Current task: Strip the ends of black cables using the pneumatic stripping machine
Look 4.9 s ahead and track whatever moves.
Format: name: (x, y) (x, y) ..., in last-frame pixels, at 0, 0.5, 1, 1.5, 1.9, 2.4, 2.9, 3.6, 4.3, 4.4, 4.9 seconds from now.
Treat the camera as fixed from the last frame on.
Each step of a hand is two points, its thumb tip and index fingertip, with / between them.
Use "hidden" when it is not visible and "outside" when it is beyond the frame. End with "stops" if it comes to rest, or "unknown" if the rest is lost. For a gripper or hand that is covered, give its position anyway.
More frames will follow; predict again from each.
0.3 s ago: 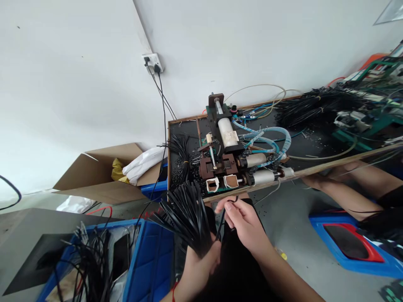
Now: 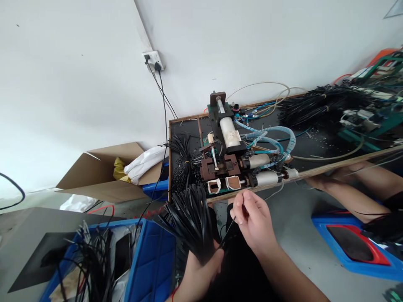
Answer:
bundle of black cables: (194, 228) (194, 241) (181, 220) (183, 216) (185, 212) (190, 223) (175, 241) (166, 243) (177, 237) (183, 241) (165, 245)
left hand: (223, 247)/(217, 253) (225, 262)/(222, 265) (209, 233)/(210, 241) (208, 232)/(211, 237) (209, 230)/(209, 225) (214, 250)/(212, 245) (210, 263)/(206, 259) (200, 253)/(201, 260) (205, 263)/(208, 259) (207, 272)/(212, 269) (198, 266)/(201, 261)
right hand: (245, 189)/(238, 208) (238, 200)/(225, 215) (225, 202)/(226, 221) (230, 200)/(236, 221) (218, 234)/(233, 250) (217, 254)/(220, 277) (217, 252)/(228, 277) (214, 259)/(212, 266) (218, 256)/(211, 262) (218, 263)/(213, 267) (219, 255)/(211, 263)

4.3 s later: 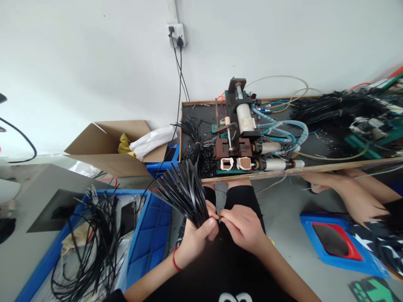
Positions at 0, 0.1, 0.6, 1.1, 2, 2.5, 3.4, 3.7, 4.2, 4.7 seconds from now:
bundle of black cables: (189, 199) (194, 202) (179, 203) (173, 191) (195, 184) (196, 183) (189, 179) (190, 186) (193, 192) (185, 187)
left hand: (213, 220)/(215, 219) (216, 226)/(218, 226) (207, 221)/(209, 219) (196, 202)/(198, 189) (217, 205)/(220, 200) (217, 202)/(220, 198) (204, 192)/(211, 192) (210, 200)/(210, 209) (215, 203)/(214, 222) (203, 196)/(208, 202)
right hand: (224, 217)/(217, 222) (225, 221)/(218, 225) (225, 217)/(217, 223) (237, 202)/(242, 219) (239, 177)/(242, 191) (235, 176)/(238, 188) (234, 181)/(236, 196) (219, 199)/(233, 207) (213, 187)/(216, 201) (234, 179)/(232, 191)

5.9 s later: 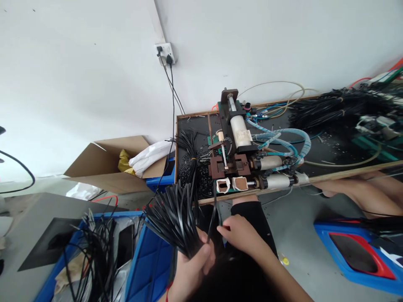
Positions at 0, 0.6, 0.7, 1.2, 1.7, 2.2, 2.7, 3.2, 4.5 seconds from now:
bundle of black cables: (179, 225) (181, 215) (180, 215) (179, 212) (180, 211) (175, 215) (179, 223) (183, 215) (177, 207)
left hand: (207, 244)/(205, 244) (210, 228)/(211, 234) (206, 225)/(209, 232) (198, 221)/(200, 221) (200, 219)/(205, 224) (197, 221)/(199, 224) (204, 236)/(203, 240) (213, 225)/(213, 232) (196, 213)/(194, 212)
right hand: (217, 224)/(230, 233) (230, 206)/(226, 216) (234, 206)/(228, 215) (229, 200)/(226, 212) (226, 198)/(225, 211) (227, 199)/(226, 213) (215, 213)/(216, 219) (229, 206)/(220, 212) (225, 197)/(223, 205)

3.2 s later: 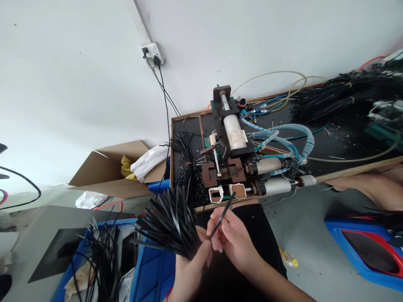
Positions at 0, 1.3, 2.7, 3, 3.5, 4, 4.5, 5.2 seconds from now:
bundle of black cables: (175, 229) (169, 220) (181, 227) (184, 226) (175, 224) (177, 223) (176, 223) (181, 231)
left hand: (208, 238)/(208, 246) (188, 226)/(188, 223) (210, 239)/(213, 255) (211, 241)/(211, 254) (201, 234)/(204, 232) (201, 230)/(202, 228) (199, 233)/(204, 237) (208, 248)/(207, 250)
right hand: (222, 219)/(213, 225) (220, 207)/(218, 216) (205, 228)/(202, 239) (213, 225)/(207, 235) (225, 210)/(223, 219) (223, 210)/(221, 218) (222, 211)/(220, 220) (214, 225)/(214, 226)

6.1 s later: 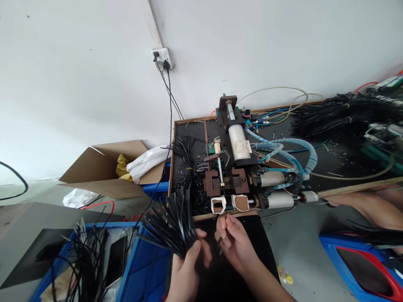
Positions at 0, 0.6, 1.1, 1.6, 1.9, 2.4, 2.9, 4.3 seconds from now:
bundle of black cables: (175, 230) (174, 235) (180, 240) (170, 236) (180, 233) (182, 231) (176, 239) (171, 232)
left hand: (197, 238)/(202, 236) (197, 246)/(199, 259) (204, 253)/(208, 271) (194, 242)/(199, 244) (202, 244)/(207, 244) (205, 241)/(209, 245) (202, 252)/(201, 262) (197, 240)/(199, 239)
right hand: (225, 218)/(224, 229) (220, 220)/(219, 236) (209, 236)/(206, 241) (227, 223)/(227, 236) (230, 221)/(234, 237) (229, 220)/(234, 234) (216, 231)/(228, 245) (225, 216)/(225, 227)

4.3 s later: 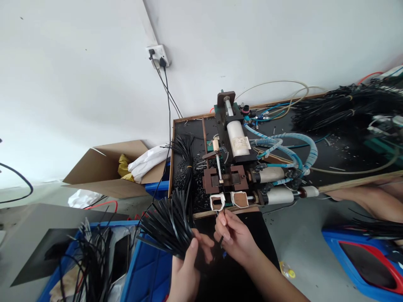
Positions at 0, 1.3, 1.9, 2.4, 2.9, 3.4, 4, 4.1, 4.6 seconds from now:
bundle of black cables: (171, 230) (168, 233) (173, 226) (169, 237) (171, 241) (171, 234) stops
left hand: (196, 237)/(199, 236) (197, 238)/(199, 241) (197, 229)/(206, 235) (197, 239)/(196, 247) (198, 251)/(200, 261) (200, 237)/(204, 235) stops
right hand: (224, 213)/(225, 224) (224, 224)/(220, 234) (223, 215)/(221, 225) (223, 215)/(221, 228) (212, 232)/(209, 231) (224, 218)/(220, 225) (223, 215)/(220, 222) stops

